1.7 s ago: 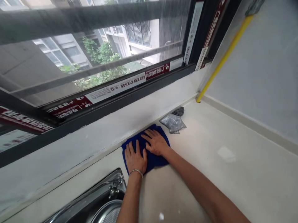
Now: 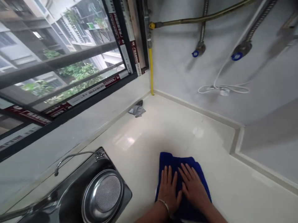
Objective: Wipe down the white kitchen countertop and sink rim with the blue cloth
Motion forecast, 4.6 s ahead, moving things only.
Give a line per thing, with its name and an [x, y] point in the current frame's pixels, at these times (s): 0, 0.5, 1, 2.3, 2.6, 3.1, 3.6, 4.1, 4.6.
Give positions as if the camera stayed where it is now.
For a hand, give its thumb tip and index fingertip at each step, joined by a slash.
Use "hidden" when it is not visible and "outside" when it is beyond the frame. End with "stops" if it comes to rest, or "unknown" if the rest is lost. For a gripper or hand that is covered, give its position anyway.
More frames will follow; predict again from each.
blue cloth: [183, 185] [185, 167] [141, 156] [181, 195] outside outside outside [192, 198] [187, 192]
left hand: [179, 192]/[177, 174] [181, 171]/[180, 157] [139, 162]/[135, 152] [176, 198]/[177, 181] outside/[228, 212] outside outside [187, 202]/[188, 186] [179, 195]/[179, 178]
right hand: [185, 182]/[178, 168] [185, 162]/[185, 149] [142, 153]/[138, 142] [183, 196]/[183, 179] outside/[239, 215] outside outside [193, 190]/[195, 173] [186, 184]/[188, 171]

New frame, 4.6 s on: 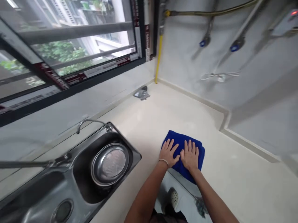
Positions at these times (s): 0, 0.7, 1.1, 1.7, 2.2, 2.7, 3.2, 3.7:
blue cloth: [183, 154] [143, 180] [120, 221] outside outside outside outside outside
left hand: [177, 157]/[177, 145] [141, 195]/[135, 179] outside outside outside outside outside [114, 221]/[94, 222]
right hand: [182, 150]/[185, 141] [141, 177]/[138, 163] [118, 220]/[111, 201] outside outside outside outside outside

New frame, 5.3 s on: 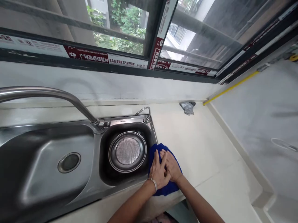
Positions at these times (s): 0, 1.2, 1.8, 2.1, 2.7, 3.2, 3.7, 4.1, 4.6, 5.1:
blue cloth: [165, 168] [157, 123] [158, 127] [158, 127] [162, 133] [164, 136] [162, 132] [163, 134] stops
left hand: [165, 175]/[166, 154] [163, 118]/[154, 112] [162, 121]/[153, 116] [159, 117]/[154, 116] [163, 128]/[156, 121] [144, 156]/[151, 149] outside/[89, 217] outside/[89, 215] stops
right hand: [162, 168]/[158, 154] [157, 120]/[155, 112] [160, 124]/[160, 116] [159, 125]/[159, 117] [164, 130]/[163, 122] [159, 130]/[154, 125] [152, 123]/[150, 118] [155, 122]/[150, 119] [158, 132]/[152, 129] [156, 123]/[150, 121]

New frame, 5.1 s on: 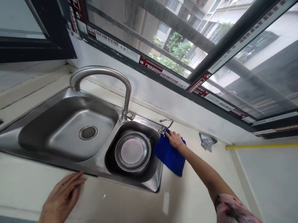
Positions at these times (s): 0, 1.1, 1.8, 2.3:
right hand: [170, 138]/[165, 134] [169, 153]/[164, 145] [171, 135]/[166, 131] [169, 148]/[165, 139]

